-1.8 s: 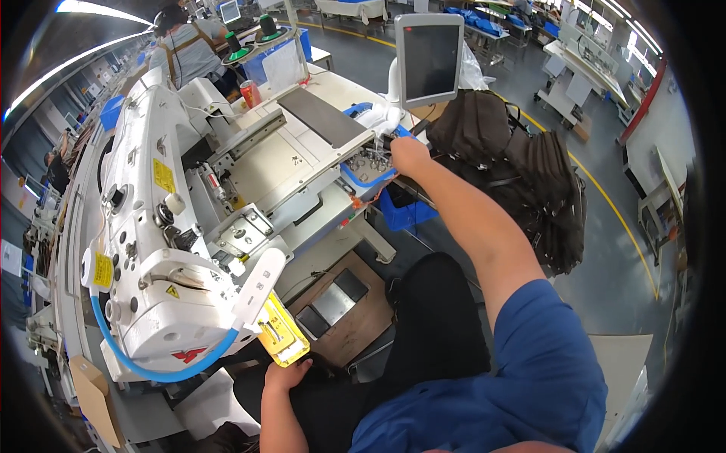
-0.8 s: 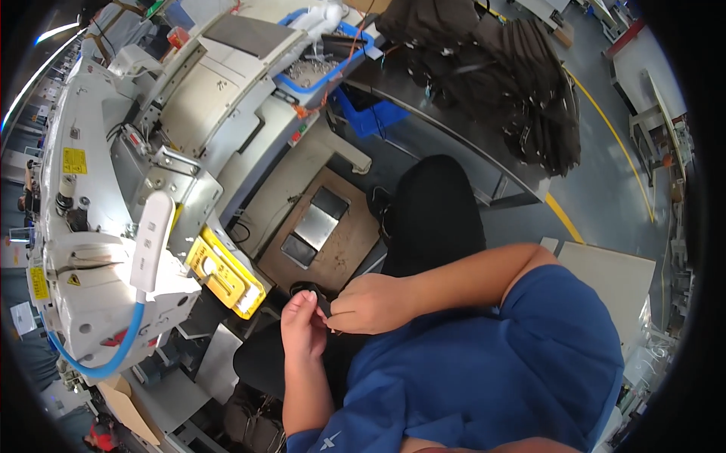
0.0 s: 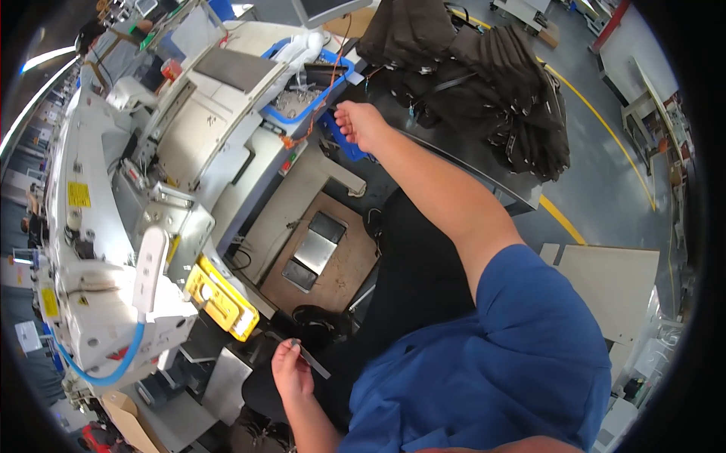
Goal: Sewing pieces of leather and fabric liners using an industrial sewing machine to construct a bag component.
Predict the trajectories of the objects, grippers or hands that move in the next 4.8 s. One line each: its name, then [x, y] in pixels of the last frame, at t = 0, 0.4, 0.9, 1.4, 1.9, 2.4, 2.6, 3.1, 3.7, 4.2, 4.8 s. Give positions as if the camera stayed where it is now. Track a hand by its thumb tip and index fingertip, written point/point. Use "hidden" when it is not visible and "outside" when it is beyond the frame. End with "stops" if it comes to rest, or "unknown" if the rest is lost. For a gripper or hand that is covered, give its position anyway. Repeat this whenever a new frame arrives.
dark leather strip: [304, 354] [307, 353] [307, 348] [312, 346] [313, 346] [315, 347] [316, 346] [318, 343] [320, 338] [330, 331] [328, 328]
white notched paper template: [353, 75] [353, 75] [353, 75] [353, 75] [353, 75] [353, 75] [353, 75] [353, 75] [353, 75] [344, 79] [363, 58]
blue plastic parts tray: [304, 83] [294, 93] [287, 86] [281, 80] stops
left hand: [296, 347]/[293, 343] [298, 345]/[294, 344] [298, 339]/[295, 338] [304, 336]/[299, 335] stops
right hand: [335, 110]/[335, 117] [299, 105]/[298, 112] [279, 120]/[283, 117] [270, 124]/[275, 109] [265, 120]/[276, 95] [268, 117]/[277, 93] [270, 117]/[278, 90] [269, 119]/[278, 95] [300, 107]/[298, 101] [338, 94]/[343, 108] [384, 74]/[392, 86]

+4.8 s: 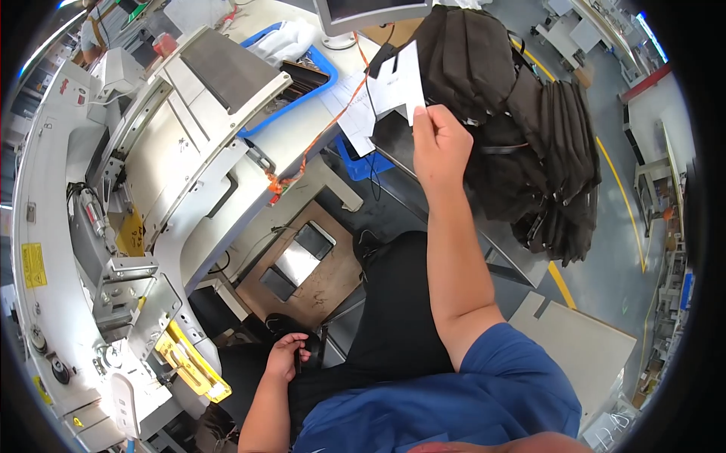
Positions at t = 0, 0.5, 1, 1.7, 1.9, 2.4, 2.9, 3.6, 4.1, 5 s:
dark leather strip: [298, 357] [326, 352] hidden hidden hidden hidden hidden hidden hidden hidden
white notched paper template: [398, 84] [551, 139] [293, 413] [274, 445] [274, 443] [271, 445] [271, 448] [267, 443] [271, 449] [273, 444]
left hand: [299, 342]/[304, 337] [321, 340]/[327, 335] [250, 443]/[285, 396] outside outside/[274, 452] outside/[271, 450] outside/[271, 452] [266, 449]/outside [258, 445]/outside [259, 449]/[256, 446]
right hand: [420, 111]/[425, 129] [536, 236]/[524, 242] [380, 427]/[393, 426] [310, 444]/[331, 443] [311, 440]/[329, 439] [308, 443]/[326, 443] [312, 447]/[324, 446] [318, 436]/[306, 450] [313, 446]/outside [311, 434]/[278, 417]

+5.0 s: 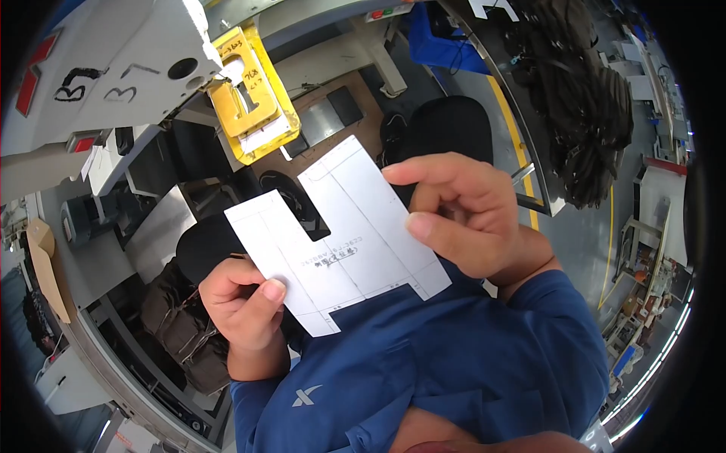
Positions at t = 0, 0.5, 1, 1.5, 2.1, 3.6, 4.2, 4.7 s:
white notched paper template: [335, 247] [335, 243] [333, 242] [311, 199] [280, 153] [289, 146] [291, 152] [296, 149]
left hand: [272, 283]/[267, 278] [279, 286]/[272, 278] [278, 278]/[270, 273] [260, 217]/[259, 216] [226, 166]/[224, 164] [220, 143]/[234, 143] [235, 130]/[244, 125] [238, 135]/[241, 116]
right hand: [416, 222]/[383, 173] [417, 215]/[389, 168] [414, 212]/[387, 165] [371, 192]/[351, 139] [331, 136]/[313, 93] [320, 112]/[305, 80] [315, 97]/[297, 79] [318, 94]/[301, 75]

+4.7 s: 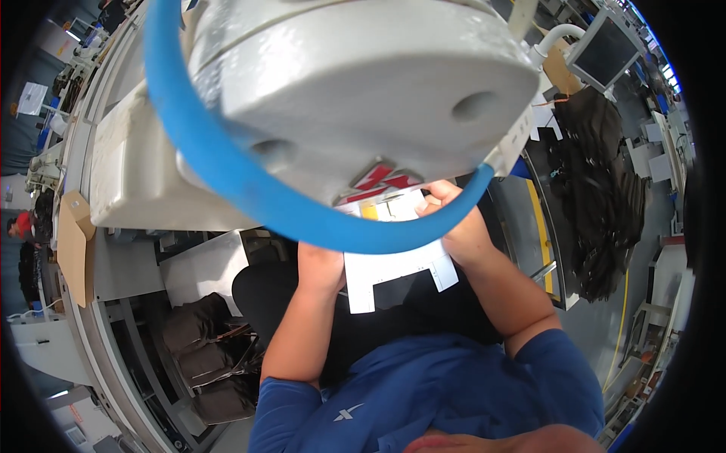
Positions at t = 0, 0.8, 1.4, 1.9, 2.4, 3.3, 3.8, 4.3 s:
white notched paper template: [391, 243] [385, 244] [385, 246] [397, 243] [405, 243] [369, 254] [366, 264] [366, 258]
left hand: [346, 220]/[350, 204] [342, 221]/[355, 213] [341, 237]/[352, 227] [360, 228]/[362, 240] [371, 229]/[361, 251] [304, 214]/[311, 194] [297, 238]/[310, 226] [306, 251]/[319, 233]
right hand: [418, 204]/[403, 182] [405, 207]/[401, 212] [406, 216]/[419, 230] [422, 211]/[414, 209] [438, 203]/[431, 206] [378, 198]/[379, 214] [376, 217]/[387, 231] [383, 221]/[390, 229]

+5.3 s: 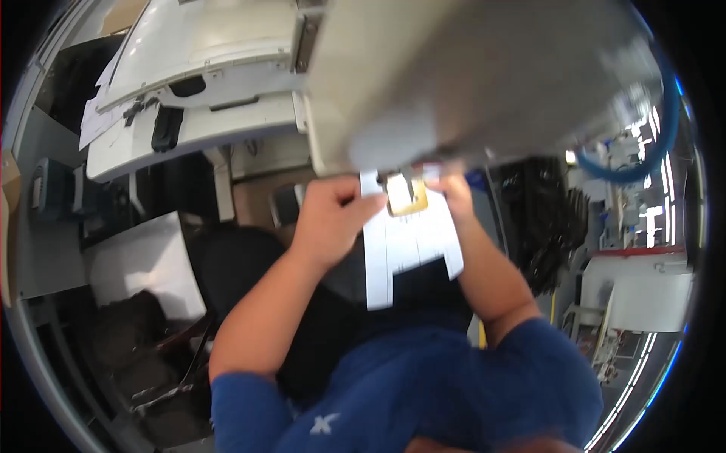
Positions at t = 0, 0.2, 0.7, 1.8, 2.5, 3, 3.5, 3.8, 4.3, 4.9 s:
white notched paper template: [410, 229] [408, 230] [409, 231] [404, 227] [399, 222] [397, 270] [418, 295] [444, 247] [521, 163] [555, 137]
left hand: [378, 201]/[373, 216] [391, 194]/[380, 213] [385, 194]/[377, 212] [346, 188]/[358, 182] [319, 274]/[325, 277] [345, 349]/[336, 355] [370, 372]/[367, 368] [376, 347]/[372, 344] [371, 323]/[364, 320] [381, 321]/[372, 318]
right hand: [428, 179]/[403, 174] [447, 176]/[411, 169] [434, 177]/[410, 167] [405, 173]/[385, 170] [419, 248]/[406, 255] [434, 316]/[430, 321] [457, 334]/[453, 330] [458, 268]/[450, 272] [521, 192]/[519, 194] [538, 153]/[531, 149]

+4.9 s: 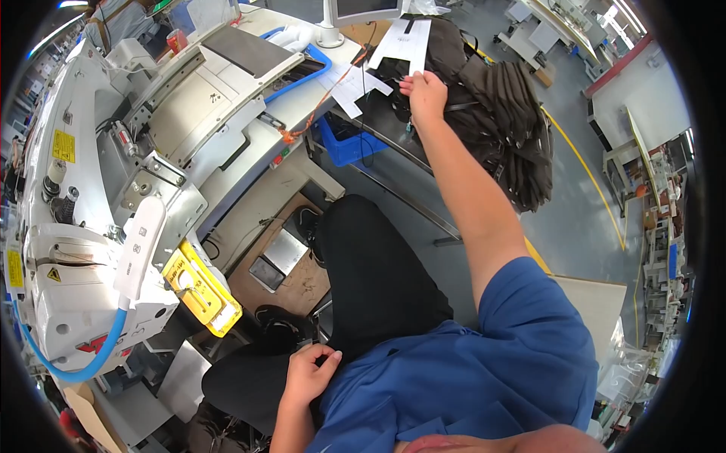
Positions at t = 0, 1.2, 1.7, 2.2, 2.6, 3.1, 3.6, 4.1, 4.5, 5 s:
dark leather strip: hidden hidden [302, 322] [297, 334] [287, 364] [308, 375] [293, 366] [314, 384] [308, 361] [310, 363]
white notched paper template: [404, 48] [345, 84] [336, 84] stops
left hand: [339, 354]/[332, 354] [337, 348]/[337, 344] [320, 334]/[285, 298] [277, 344]/[281, 346] [251, 371]/[261, 350] [262, 365]/[270, 371] [261, 361]/[267, 357] [283, 356]/[288, 353] [285, 358]/[293, 351] [302, 365]/[298, 355]
right hand: [413, 73]/[405, 76] [359, 93]/[359, 97] [313, 317]/[320, 312] [315, 319]/[312, 316] [322, 355]/[308, 349] [327, 368]/[298, 361] [315, 368]/[308, 359] [350, 402]/[316, 394] [336, 389]/[323, 377] [315, 378]/[314, 356]

